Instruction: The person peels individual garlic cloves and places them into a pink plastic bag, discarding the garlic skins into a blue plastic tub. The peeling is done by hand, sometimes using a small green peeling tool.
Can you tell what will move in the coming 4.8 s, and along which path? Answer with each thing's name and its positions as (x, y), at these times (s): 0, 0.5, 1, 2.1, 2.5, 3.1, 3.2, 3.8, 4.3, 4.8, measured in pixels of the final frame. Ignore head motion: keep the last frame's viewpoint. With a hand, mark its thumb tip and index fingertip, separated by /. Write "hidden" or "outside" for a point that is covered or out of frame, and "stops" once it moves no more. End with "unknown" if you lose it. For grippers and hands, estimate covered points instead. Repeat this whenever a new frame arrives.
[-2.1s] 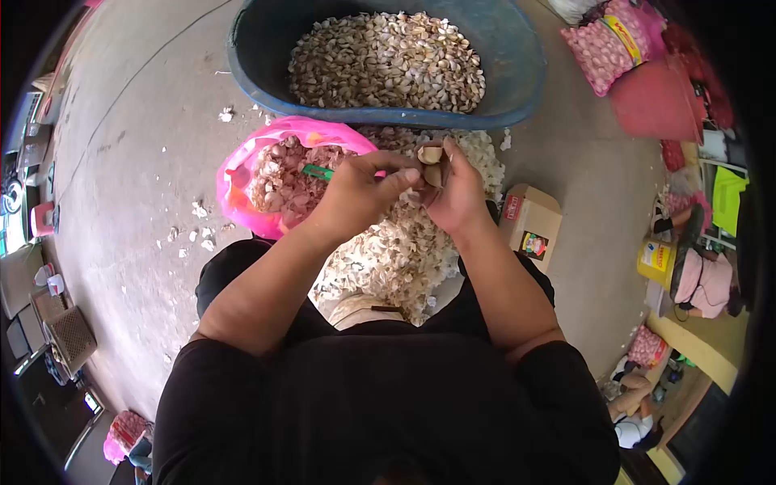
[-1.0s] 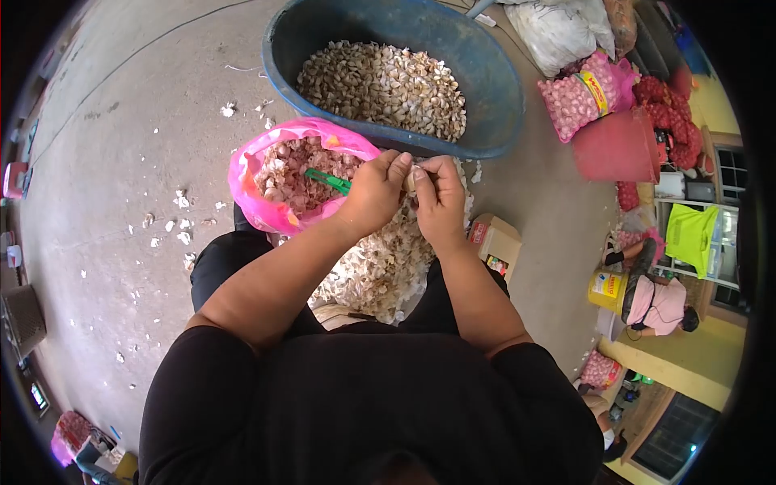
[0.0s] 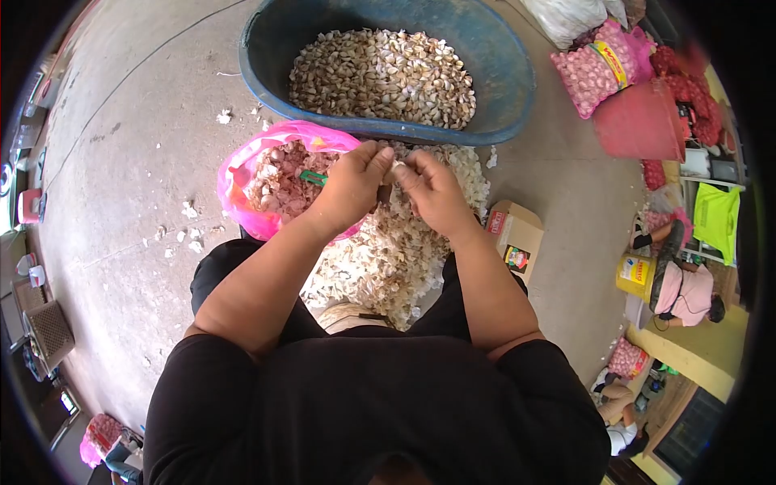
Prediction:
pink plastic bag of garlic: (289, 179) (289, 179) (289, 179) (289, 179) (289, 179) (289, 179) (289, 179) (289, 179) (294, 181) (309, 188)
piece of garlic bulb: (396, 167) (401, 152) (410, 166) (414, 170) (419, 180) (416, 175) (424, 174) (432, 150) hidden hidden
left hand: (394, 151)/(395, 171) (398, 148)/(400, 155) (408, 164)/(403, 160) (407, 174)/(412, 161) (408, 179)/(406, 167) (411, 157)/(411, 162) (407, 161)/(402, 169) (401, 140)/(389, 136) (326, 257)/(317, 220) (271, 170)/(251, 142)
right hand: (399, 170)/(403, 178) (401, 162)/(407, 161) (411, 179)/(419, 172) (412, 183)/(416, 163) (411, 185)/(415, 169) (418, 177)/(410, 148) (428, 173)/(412, 151) (446, 128)/(430, 126) (331, 183)/(332, 181) (335, 186)/(338, 184)

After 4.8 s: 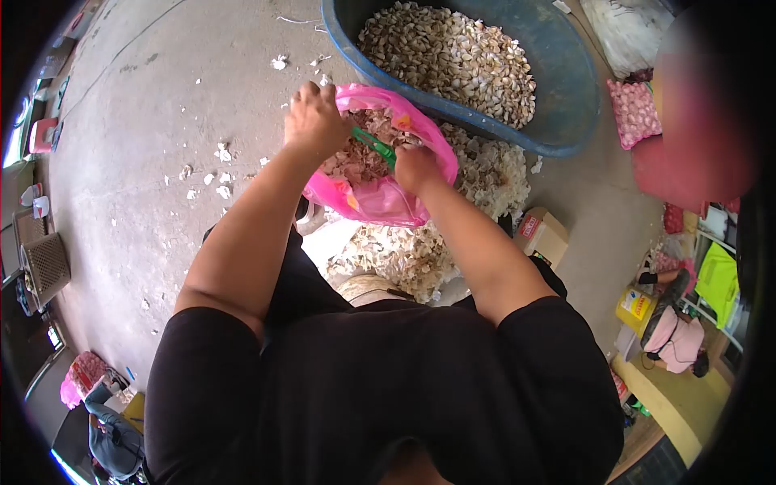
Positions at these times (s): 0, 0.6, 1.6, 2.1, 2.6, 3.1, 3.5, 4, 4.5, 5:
pink plastic bag of garlic: (376, 155) (386, 165) (370, 189) (348, 185) (343, 175) (332, 181) (340, 181) (350, 154) (349, 159) (361, 149)
green peeling knife: (377, 145) (378, 161) (462, 154) (425, 132) (422, 133) (334, 142) (365, 116) (402, 134) (435, 145) (437, 151)
left hand: (351, 130)/(332, 95) (341, 134)/(335, 129) (323, 137)/(311, 149) (278, 139)/(294, 157) (342, 137)/(337, 112) (321, 128)/(323, 140) (319, 159)/(306, 145) (323, 104)/(309, 93) (275, 160)/(297, 156) (288, 120)/(282, 125)
right hand: (402, 160)/(404, 158) (395, 168)/(397, 163) (419, 180)/(417, 173) (413, 177)/(407, 169) (404, 166)/(401, 163) (359, 147)/(373, 144) (368, 140)/(363, 140) (390, 160)/(416, 157) (410, 165)/(407, 159) (422, 165)/(426, 167)

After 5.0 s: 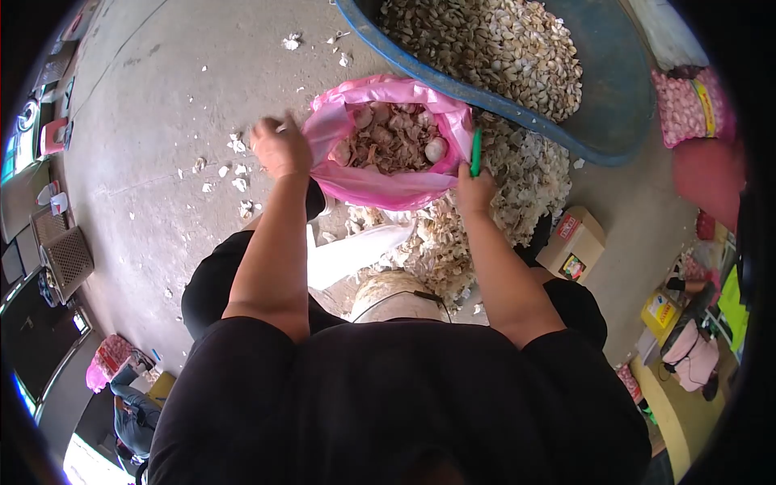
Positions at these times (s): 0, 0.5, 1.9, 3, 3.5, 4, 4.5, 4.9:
green peeling knife: (477, 153) (414, 98) (496, 201) (456, 153) (440, 133) stops
garlic bulb with stem: hidden hidden (442, 187) (403, 126) (507, 202) (515, 204) (525, 208) (529, 211)
left hand: (298, 116)/(291, 122) (344, 149)/(344, 102) (425, 146)/(456, 171) (391, 89)/(417, 116) (517, 192)/(487, 186) (525, 161)/(526, 191) (530, 173)/(528, 190) (518, 169)/(526, 190)
right hand: (459, 165)/(462, 167) (416, 119)/(424, 109) (523, 294)/(540, 260) (486, 193)/(481, 175) (505, 228)/(514, 216) (578, 202)/(570, 212) (535, 206)/(535, 208) (561, 203)/(540, 200)

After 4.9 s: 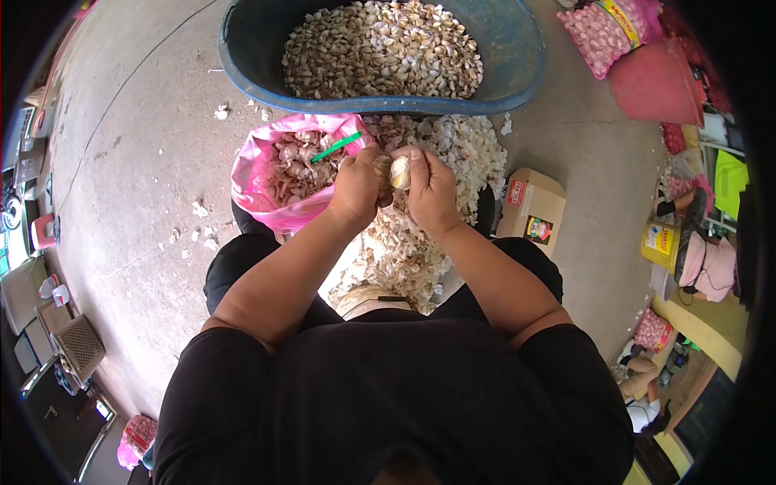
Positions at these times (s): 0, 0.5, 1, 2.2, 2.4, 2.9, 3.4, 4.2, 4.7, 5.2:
garlic bulb with stem: (392, 172) (406, 170) (405, 165) (402, 159) (389, 144) (415, 167) (410, 165) (423, 165) (451, 168) (409, 186)
left hand: (372, 143)/(387, 157) (398, 146)/(398, 157) (398, 152)/(406, 158) (387, 138)/(406, 160) (382, 130)/(398, 147) (404, 158)/(407, 162) (405, 165)/(404, 159) (404, 158)/(413, 161) (439, 134)/(437, 105) (420, 202)/(414, 176)
right hand: (410, 151)/(396, 159) (402, 172)/(407, 157) (417, 166)/(417, 165) (410, 165)/(412, 177) (422, 169)/(423, 168) (408, 174)/(416, 166) (406, 175)/(409, 160) (414, 173)/(413, 157) (472, 134)/(444, 142) (411, 174)/(420, 177)

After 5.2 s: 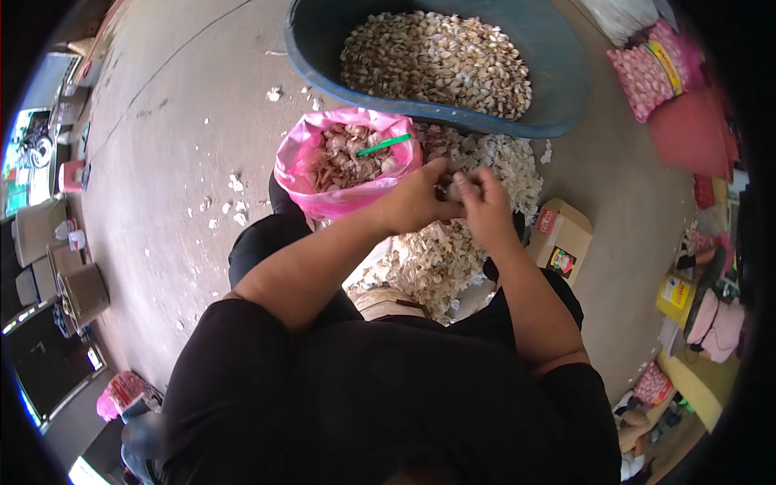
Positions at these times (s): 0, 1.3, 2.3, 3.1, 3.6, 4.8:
garlic bulb with stem: (452, 190) (444, 174) (455, 159) (460, 172) (429, 194) (440, 185)
left hand: (460, 207)/(457, 182) (433, 139)/(447, 168) (460, 164)/(458, 169) (464, 177)/(464, 178) (438, 197)/(430, 197) (448, 193)/(452, 182)
right hand: (456, 179)/(463, 184) (444, 175)/(453, 172) (468, 180)/(450, 151) (471, 152)/(468, 166) (444, 182)/(443, 191) (453, 190)/(462, 178)

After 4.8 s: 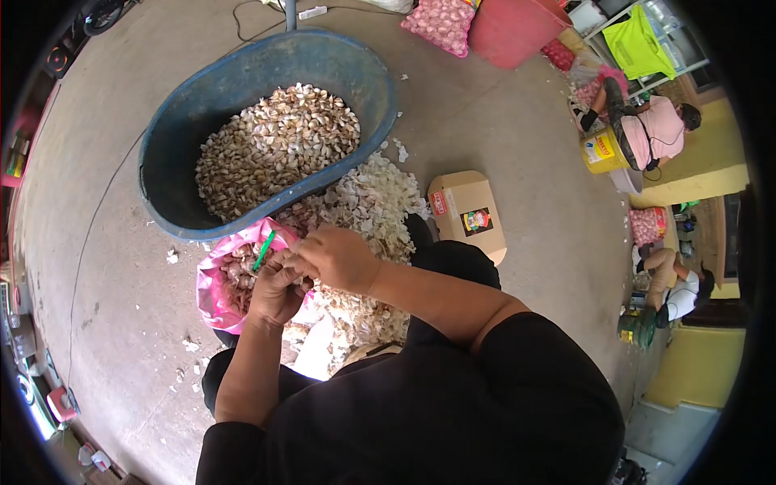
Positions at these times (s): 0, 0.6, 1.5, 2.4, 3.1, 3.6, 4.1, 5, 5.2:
garlic bulb with stem: (289, 264) (303, 277) (288, 246) (294, 235) (299, 236) (297, 244) (297, 250) (286, 236) (291, 238)
left hand: (297, 266)/(297, 255) (301, 288)/(297, 282) (272, 249)/(280, 243) (295, 245)/(289, 228) (303, 250)/(291, 232) (307, 256)/(291, 241) (307, 260)/(294, 249) (285, 244)/(287, 229) (298, 248)/(291, 228)
right hand: (298, 262)/(299, 248) (304, 232)/(297, 256) (287, 254)/(287, 243) (298, 225)/(303, 224) (290, 234)/(303, 231) (290, 235)/(303, 239) (295, 232)/(305, 244) (296, 249)/(302, 239) (296, 241)/(303, 233)

